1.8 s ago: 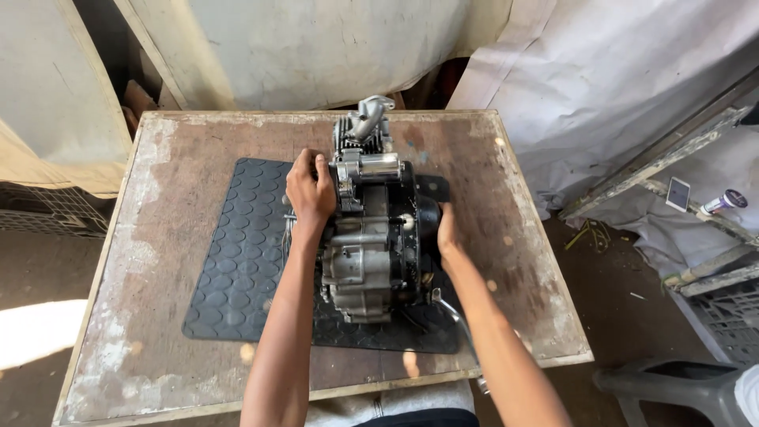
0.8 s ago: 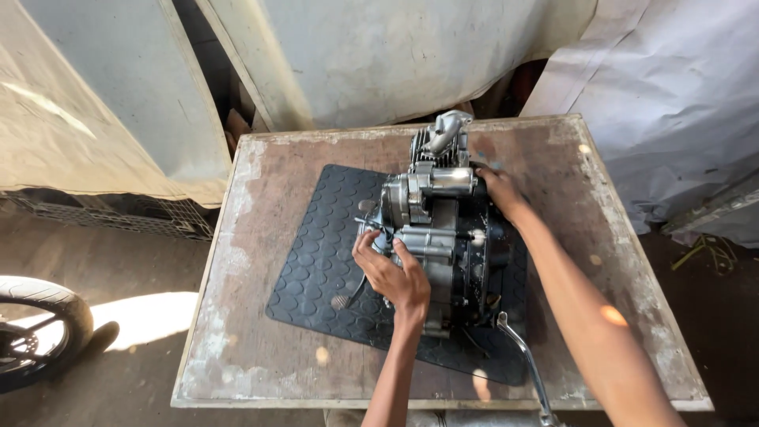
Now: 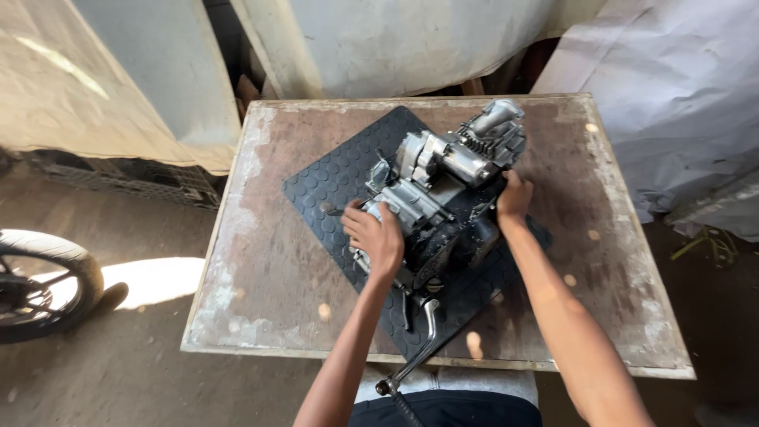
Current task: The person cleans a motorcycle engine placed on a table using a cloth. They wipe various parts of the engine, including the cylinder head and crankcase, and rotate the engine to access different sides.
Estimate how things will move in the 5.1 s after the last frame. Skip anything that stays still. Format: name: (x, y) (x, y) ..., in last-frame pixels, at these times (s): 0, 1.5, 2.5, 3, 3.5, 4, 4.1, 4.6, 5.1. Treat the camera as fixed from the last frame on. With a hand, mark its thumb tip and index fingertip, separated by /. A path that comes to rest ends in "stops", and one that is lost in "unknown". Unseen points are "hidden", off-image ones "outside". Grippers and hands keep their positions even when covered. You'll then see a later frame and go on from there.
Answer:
motorcycle engine: (441, 204) (451, 194) (446, 188) (446, 194) (439, 193) stops
dark olive cloth: (504, 178) (517, 215) (547, 140) (554, 148) (560, 167) (578, 146) (583, 129) (486, 153) (494, 154)
left hand: (386, 203)/(362, 199) (402, 150)/(394, 149) (359, 177)/(364, 163) (351, 166)/(360, 167) (349, 153)/(358, 155) (349, 164)/(357, 159) stops
right hand: (504, 166)/(505, 175) (514, 209)/(501, 218) (544, 134)/(543, 142) (538, 141)/(556, 151) (547, 164)/(560, 172) (585, 145)/(582, 144) (587, 127)/(583, 126) (479, 163)/(482, 152) (477, 169)/(482, 155)

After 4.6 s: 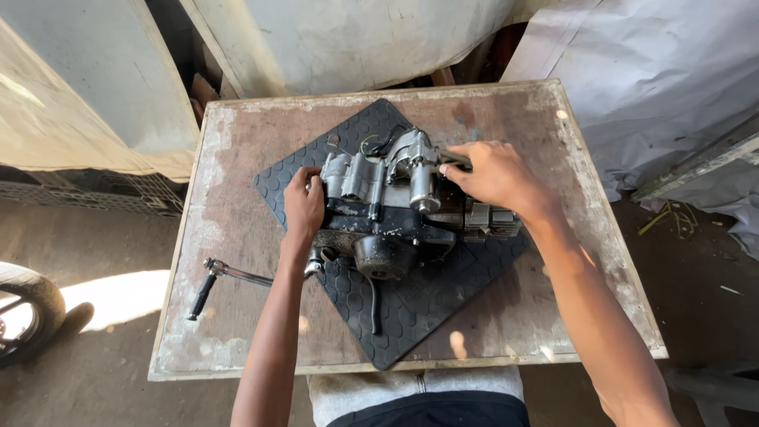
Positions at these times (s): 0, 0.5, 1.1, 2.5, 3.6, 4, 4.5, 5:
dark olive cloth: (455, 159) (464, 160) (400, 199) (351, 121) (369, 197) (359, 181) (348, 175) (338, 159)
left hand: (311, 177)/(321, 170) (314, 177)/(321, 170) (317, 178)/(320, 173) (311, 92)/(314, 88) (351, 185)/(337, 178) (334, 176)/(330, 167) (338, 178)/(342, 168) (364, 167)/(327, 145)
right hand: (449, 172)/(451, 158) (446, 179)/(451, 163) (421, 126)/(417, 99) (452, 149)/(452, 148) (452, 154)/(459, 152) (454, 156)/(459, 152) (451, 159)/(453, 149) (451, 156)/(452, 147)

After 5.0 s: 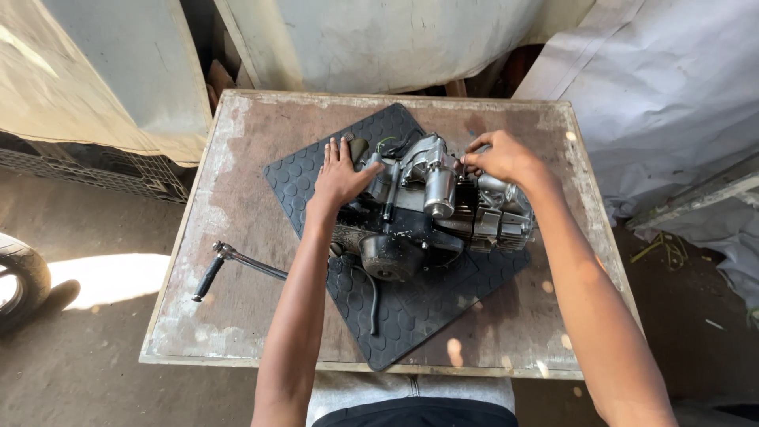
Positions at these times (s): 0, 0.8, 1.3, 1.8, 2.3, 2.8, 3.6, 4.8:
dark olive cloth: (355, 154) (355, 153) (345, 160) (346, 172) (349, 160) (344, 167) (337, 186) (380, 176)
left hand: (379, 165)/(343, 140) (389, 170)/(352, 125) (389, 191)/(358, 147) (394, 196)/(359, 152) (392, 176)/(355, 143) (399, 196)/(347, 158) (398, 191)/(348, 164) (418, 206)/(392, 170)
right hand: (466, 161)/(468, 153) (465, 159)/(471, 154) (460, 158)/(469, 151) (464, 161)/(469, 157) (463, 164)/(469, 157) (467, 169)/(479, 164) (469, 172)/(478, 166) (472, 170)/(466, 162)

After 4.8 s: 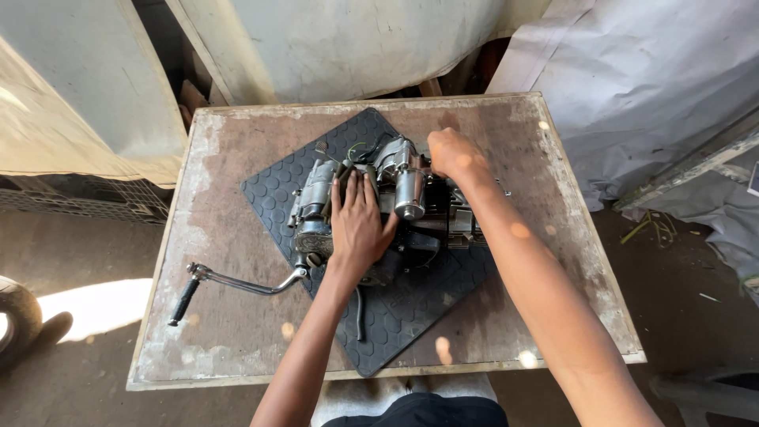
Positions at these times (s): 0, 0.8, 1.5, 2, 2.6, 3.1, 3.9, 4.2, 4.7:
dark olive cloth: (353, 184) (354, 173) (345, 196) (382, 215) (354, 208) (375, 211) (366, 220) (352, 185) (437, 180)
left hand: (394, 209)/(365, 176) (395, 195)/(367, 161) (393, 223)/(371, 195) (446, 237)/(415, 218) (404, 227)/(393, 198) (428, 238)/(419, 211) (383, 236)/(381, 207) (354, 201)/(354, 181) (456, 206)/(456, 173)
right hand: (446, 168)/(441, 160) (444, 156)/(440, 151) (446, 151)/(442, 156) (442, 150)/(442, 154) (446, 154)/(445, 163) (446, 160)/(441, 159) (437, 146)/(431, 124) (429, 162)/(423, 165) (455, 177)/(459, 179)

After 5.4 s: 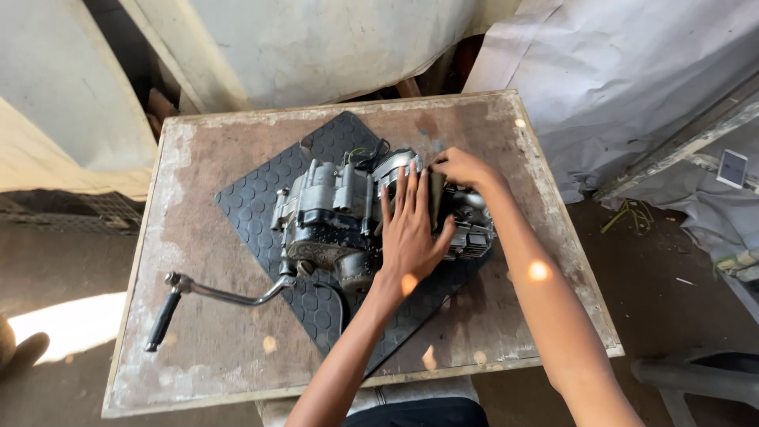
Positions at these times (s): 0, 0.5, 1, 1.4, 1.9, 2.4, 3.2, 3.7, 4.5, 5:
dark olive cloth: (422, 196) (425, 227) (422, 226) (422, 211) (420, 205) (418, 202) (418, 202) (424, 204) (399, 194) (444, 192)
left hand: (451, 220)/(425, 170) (453, 256)/(434, 206) (451, 246)/(438, 206) (458, 244)/(433, 200) (467, 243)/(442, 197) (449, 247)/(430, 200) (444, 243)/(424, 192) (438, 243)/(433, 196) (390, 189)/(387, 150) (429, 192)/(426, 172)
right hand: (430, 167)/(433, 169) (427, 168)/(430, 170) (429, 169)/(430, 169) (435, 169)/(428, 173) (433, 174)/(429, 177) (436, 165)/(436, 181) (434, 158)/(436, 170) (433, 165)/(437, 177) (420, 172)/(416, 144) (455, 173)/(453, 166)

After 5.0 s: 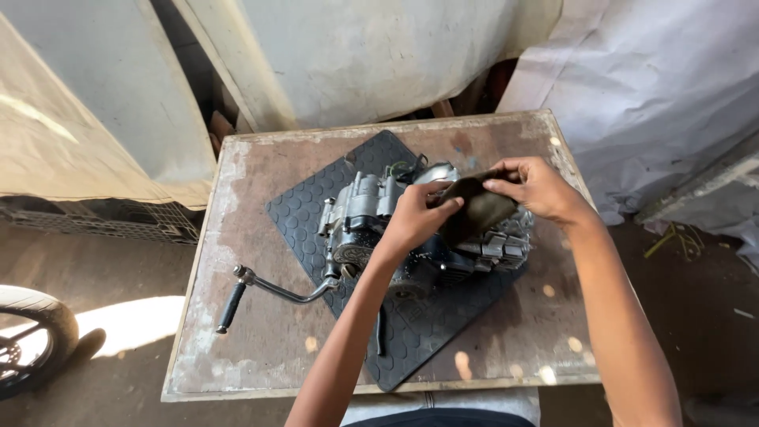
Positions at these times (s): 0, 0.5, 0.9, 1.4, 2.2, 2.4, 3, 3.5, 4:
dark olive cloth: (477, 205) (467, 195) (462, 196) (462, 201) (449, 237) (447, 236) (434, 232) (432, 229) (434, 178)
left hand: (463, 204)/(459, 186) (372, 183)/(356, 181) (373, 186)/(357, 181) (376, 188)/(356, 179) (380, 185)/(357, 181) (381, 184)/(358, 180) (373, 182)/(351, 182) (360, 182)/(340, 185) (359, 185)/(340, 189)
right hand: (487, 188)/(485, 181) (431, 197)/(461, 173) (428, 204)/(454, 159) (425, 230)/(450, 175) (450, 211)/(446, 216) (441, 216)/(447, 218) (428, 211)/(445, 214) (455, 233)/(467, 173) (378, 209)/(420, 165)

